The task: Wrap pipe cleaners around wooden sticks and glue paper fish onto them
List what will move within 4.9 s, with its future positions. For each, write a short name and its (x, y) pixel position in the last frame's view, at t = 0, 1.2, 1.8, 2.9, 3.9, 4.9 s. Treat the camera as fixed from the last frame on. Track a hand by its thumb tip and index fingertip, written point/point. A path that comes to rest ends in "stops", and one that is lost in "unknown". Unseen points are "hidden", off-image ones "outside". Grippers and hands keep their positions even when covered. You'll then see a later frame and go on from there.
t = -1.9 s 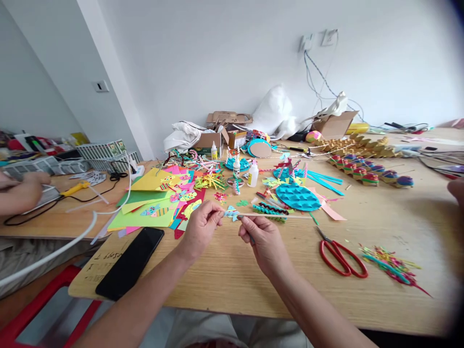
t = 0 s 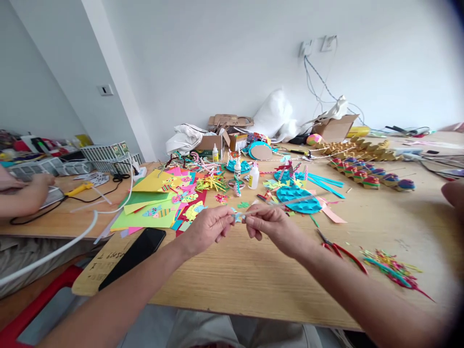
thin wooden stick: (279, 204) (267, 194) (267, 203) (246, 199) (255, 204) (253, 203)
light blue pipe cleaner: (239, 218) (235, 215) (235, 221) (227, 204) (232, 214) (233, 211)
left hand: (234, 218)/(233, 229) (231, 215)/(230, 224) (226, 226)/(227, 235) (220, 212)/(217, 221) (225, 218)/(223, 226) (226, 214)/(224, 223)
right hand: (245, 219)/(247, 228) (241, 213)/(241, 221) (247, 225)/(244, 228) (247, 201)/(247, 211) (237, 210)/(241, 217) (244, 211)/(244, 218)

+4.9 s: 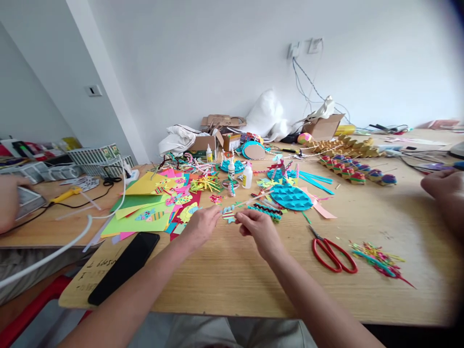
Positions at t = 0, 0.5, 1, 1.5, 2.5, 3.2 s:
thin wooden stick: (246, 202) (251, 218) (253, 223) (244, 243) stops
light blue pipe cleaner: (227, 211) (230, 220) (225, 219) (223, 220) (237, 222) (263, 209)
left hand: (220, 215)/(218, 223) (226, 224)/(229, 225) (220, 221)/(217, 227) (229, 203)/(234, 213) (233, 211)/(232, 215) (225, 212)/(230, 210)
right hand: (238, 211)/(238, 217) (258, 220)/(257, 223) (273, 224)/(271, 230) (249, 226)/(242, 218) (247, 217)/(245, 222) (275, 205)/(271, 207)

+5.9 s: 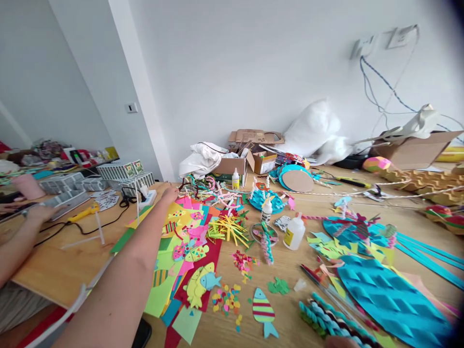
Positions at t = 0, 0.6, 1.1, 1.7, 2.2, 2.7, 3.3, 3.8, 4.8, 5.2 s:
dark brown pipe cleaner: (181, 186) (170, 175) (263, 189) (313, 345) outside (298, 346) outside (312, 344) (305, 339) (306, 347)
left hand: (181, 190)/(180, 189) (170, 179)/(170, 180) (247, 202)/(244, 196) (278, 323)/(300, 321) outside/(297, 343) outside outside outside/(278, 347) (260, 324)/(255, 328) (257, 325)/(252, 334)

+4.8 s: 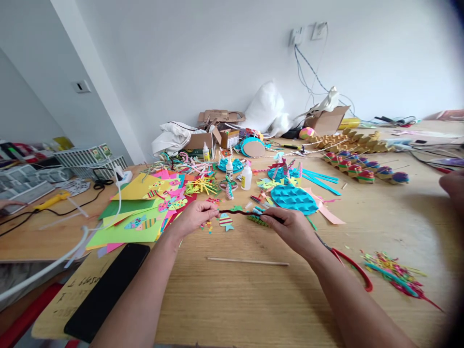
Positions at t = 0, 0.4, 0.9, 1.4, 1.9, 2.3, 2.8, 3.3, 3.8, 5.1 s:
thin wooden stick: (248, 261) (248, 261) (248, 261) (248, 261) (248, 261) (248, 261) (262, 226) (270, 238) (258, 218) (247, 208)
dark brown pipe cleaner: (242, 213) (242, 215) (265, 263) (291, 290) (278, 309) (238, 298) (227, 275) (242, 289) (233, 255) (236, 244)
left hand: (219, 212)/(218, 219) (217, 212)/(215, 220) (229, 213)/(223, 219) (242, 217)/(233, 225) (240, 230)/(245, 224) (222, 210)/(219, 209) (224, 216)/(222, 215) (236, 224)/(234, 222) (218, 206)/(217, 205) (208, 203)/(205, 201)
right hand: (262, 217)/(260, 221) (262, 218)/(264, 225) (254, 234)/(250, 229) (250, 243)/(249, 254) (250, 242)/(247, 252) (240, 256)/(238, 257) (264, 229)/(259, 233) (261, 233)/(249, 230) (264, 237)/(254, 233) (276, 257)/(265, 253)

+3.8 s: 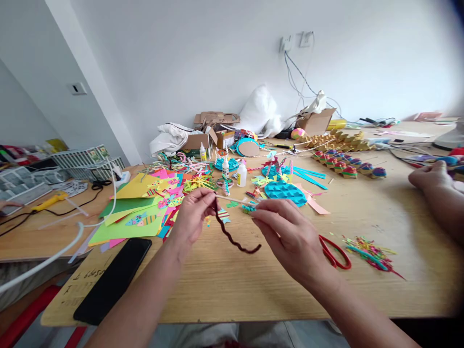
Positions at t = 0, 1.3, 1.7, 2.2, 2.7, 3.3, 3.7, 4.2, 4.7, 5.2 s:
thin wooden stick: (252, 205) (242, 197) (275, 221) (271, 228) (279, 233) (276, 231) (277, 239) (277, 236) (305, 212) (265, 210)
dark brown pipe cleaner: (231, 239) (233, 229) (237, 256) (249, 270) (250, 272) (269, 267) (312, 197) (269, 178) (245, 172) (232, 220)
left hand: (217, 197)/(215, 197) (208, 195)/(205, 193) (231, 207)/(229, 207) (231, 208)/(230, 213) (236, 212)/(241, 215) (237, 212)/(236, 212) (238, 215)/(240, 218) (233, 210)/(232, 213) (231, 215)/(228, 215) (230, 220)/(227, 222)
right hand: (257, 221)/(249, 218) (267, 237)/(258, 235) (247, 216)/(237, 217) (240, 216)/(232, 215) (241, 224)/(234, 224) (245, 221)/(236, 222) (241, 214)/(241, 221) (239, 211)/(239, 218) (238, 213)/(229, 210) (229, 222)/(235, 228)

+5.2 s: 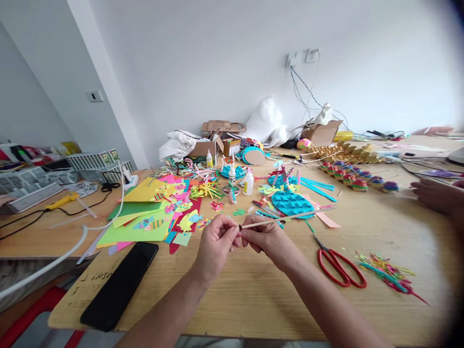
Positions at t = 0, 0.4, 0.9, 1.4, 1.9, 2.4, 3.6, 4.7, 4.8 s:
thin wooden stick: (277, 219) (274, 217) (291, 214) (293, 213) (287, 211) (272, 215) (260, 214) (305, 291) (331, 261)
dark brown pipe cleaner: (241, 228) (262, 267) (269, 254) (269, 256) (267, 256) (275, 251) (284, 240) (247, 260) (247, 248)
left hand: (240, 227)/(236, 230) (234, 228)/(236, 232) (246, 229)/(248, 210) (245, 224)/(252, 230) (245, 226)/(253, 230) (232, 223)/(234, 230) (231, 231)/(234, 235) (237, 256)/(240, 266) (237, 248)/(237, 255)
right hand: (238, 229)/(244, 237) (242, 223)/(245, 239) (248, 224)/(253, 239) (249, 221)/(256, 240) (246, 221)/(250, 237) (250, 236)/(248, 241) (259, 233)/(250, 236) (255, 258)/(262, 269) (253, 246)/(259, 255)

